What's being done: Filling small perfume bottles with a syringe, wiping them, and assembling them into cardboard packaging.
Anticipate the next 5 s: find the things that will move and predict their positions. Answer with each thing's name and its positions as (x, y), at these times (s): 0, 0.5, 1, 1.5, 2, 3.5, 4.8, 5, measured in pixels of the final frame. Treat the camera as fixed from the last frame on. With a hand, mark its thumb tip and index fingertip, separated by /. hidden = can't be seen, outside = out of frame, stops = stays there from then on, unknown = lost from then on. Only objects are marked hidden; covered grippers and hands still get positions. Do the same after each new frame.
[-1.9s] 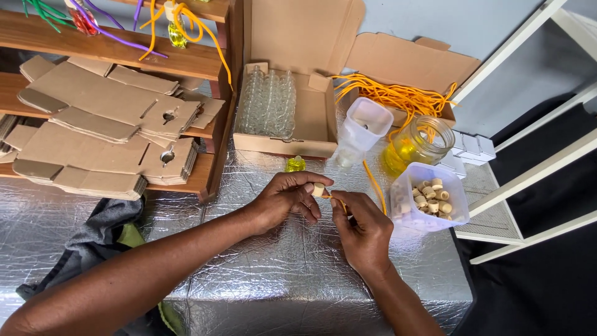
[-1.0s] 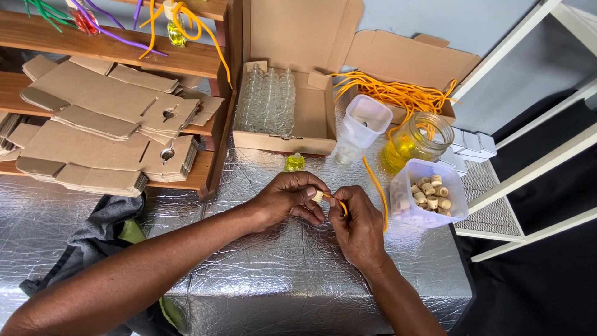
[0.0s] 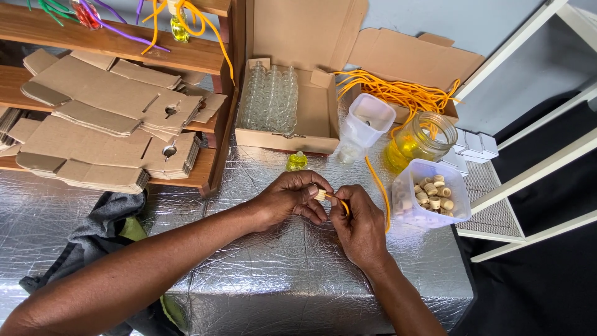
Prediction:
left hand: (317, 189)/(333, 190) (317, 189)/(332, 191) (323, 195)/(330, 191) (322, 192)/(329, 187) (323, 199)/(330, 184) (331, 207)/(334, 188) (324, 191)/(329, 197) (322, 185)/(329, 197)

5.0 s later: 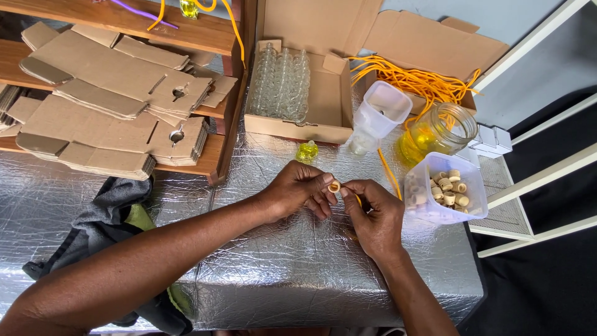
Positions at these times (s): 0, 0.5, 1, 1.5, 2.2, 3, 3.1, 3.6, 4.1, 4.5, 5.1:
left hand: (332, 176)/(339, 189) (333, 176)/(339, 189) (331, 177)/(339, 186) (331, 177)/(339, 184) (332, 179)/(339, 188) (333, 179)/(339, 188) (333, 181)/(339, 187) (338, 193)/(334, 183) (336, 189)/(338, 179) (332, 188)/(337, 174) (331, 189)/(330, 183)
right hand: (345, 187)/(342, 188) (342, 191)/(340, 191) (342, 193)/(340, 191) (342, 190)/(340, 190) (342, 188)/(340, 192) (340, 190)/(338, 190) (340, 189)/(338, 187) (338, 194)/(338, 182) (345, 188)/(343, 172) stops

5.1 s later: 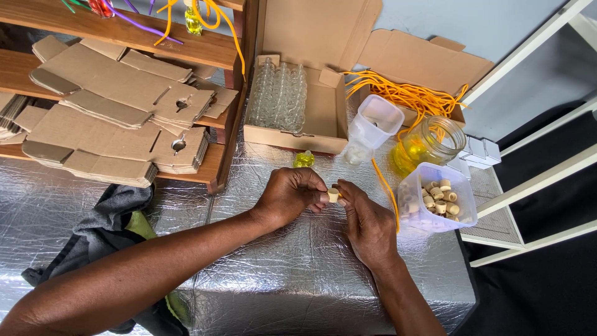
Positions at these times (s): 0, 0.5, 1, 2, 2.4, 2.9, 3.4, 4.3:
wooden bottle cap: (333, 195) (335, 196) (346, 193) (337, 201) (336, 203) (334, 204) (343, 216) (313, 132)
orange cord: (389, 191) (390, 190) (335, 184) (321, 199) (328, 211) (354, 210) (333, 219) (341, 175)
left hand: (327, 197)/(326, 192) (323, 196)/(328, 192) (306, 163)/(310, 155) (337, 211)/(343, 187) (334, 209)/(336, 202) (339, 218)/(344, 199) (343, 220)/(353, 207) (310, 138)/(316, 128)
right hand: (346, 198)/(341, 180) (339, 201)/(339, 185) (342, 199)/(347, 182) (336, 205)/(342, 182) (339, 209)/(340, 185) (337, 209)/(337, 191) (344, 219)/(328, 173) (361, 191)/(343, 197)

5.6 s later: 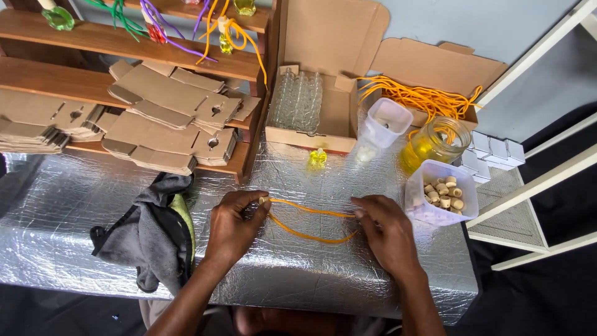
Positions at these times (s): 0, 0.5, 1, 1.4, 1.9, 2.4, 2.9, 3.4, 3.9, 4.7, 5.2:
orange cord: (311, 222) (306, 223) (309, 222) (312, 224) (309, 222) (319, 225) (335, 230) (285, 215) (294, 215) (296, 216) (299, 217)
left hand: (268, 206)/(267, 197) (266, 208)/(268, 194) (263, 210)/(264, 199) (264, 211)/(263, 200) (261, 212)/(262, 200) (297, 215)/(300, 204) (327, 224)/(330, 232) (342, 231)/(340, 229) (348, 232)/(353, 234) (357, 237)/(353, 242) (351, 236)/(347, 244)
right hand: (359, 211)/(349, 198) (342, 216)/(339, 208) (357, 225)/(358, 225) (362, 233)/(362, 234) (361, 234)/(362, 235) (346, 245)/(343, 240) (354, 237)/(352, 234) (353, 235)/(353, 236) (368, 236)/(362, 224) (438, 186)/(433, 194) (424, 181)/(412, 171)

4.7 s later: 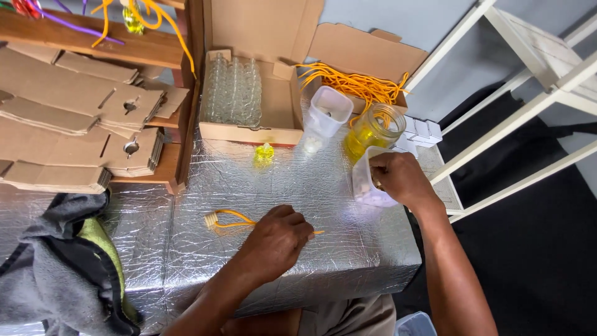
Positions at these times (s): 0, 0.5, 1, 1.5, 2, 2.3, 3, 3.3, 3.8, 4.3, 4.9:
small wooden bead: hidden hidden hidden hidden hidden hidden hidden (320, 207) (321, 211) (316, 214) (311, 216)
left hand: (311, 234)/(307, 238) (305, 234)/(302, 243) (301, 235)/(302, 243) (295, 238)/(301, 243) (310, 234)/(302, 242) (309, 232)/(301, 241) (303, 217)/(306, 218) (303, 221)/(307, 222) stops
right hand: (381, 172)/(377, 181) (368, 169)/(356, 160) (363, 179)/(354, 172) (364, 172)/(364, 173) (359, 176)/(352, 170) (363, 178)/(354, 172) (329, 198)/(325, 199) (325, 202)/(319, 202) (326, 204)/(318, 207) (321, 207)/(316, 209) (314, 211)/(311, 211)

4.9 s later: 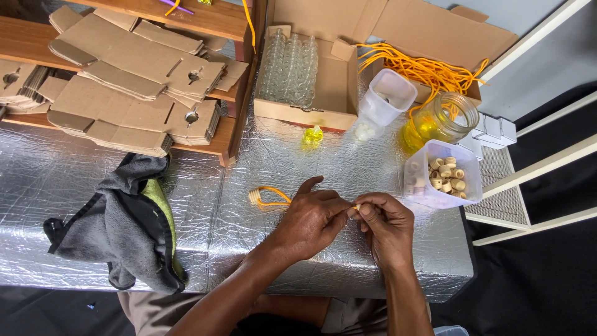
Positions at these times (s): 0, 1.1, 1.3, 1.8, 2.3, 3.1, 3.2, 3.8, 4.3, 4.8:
wooden bottle cap: (255, 196) hidden hidden hidden (326, 219) (323, 214) (322, 212) (329, 216) (322, 215) hidden
orange cord: (284, 200) (374, 209) (408, 225) (390, 241) (407, 239) (359, 232) (356, 235) (365, 226) (359, 228) (360, 232)
small wooden bead: (357, 207) (341, 215) (336, 217) (337, 217) (339, 218) (336, 219) (334, 221) (340, 216) (334, 221) hidden
left hand: (346, 213)/(350, 213) (352, 210)/(350, 208) (337, 218)/(337, 220) (341, 240)/(344, 233) (328, 225)/(331, 215) (325, 218)/(328, 209) (321, 214)/(325, 206) (335, 230)/(340, 215) (327, 224)/(329, 215) (338, 230)/(342, 224)
right hand: (360, 203)/(357, 202) (413, 210)/(405, 214) (503, 234)/(490, 243) (353, 241)/(348, 219) (346, 219)/(341, 218) (340, 224)/(339, 225) (337, 229)/(337, 227) (347, 217)/(344, 219) (341, 221)/(339, 227) (340, 223)/(337, 227)

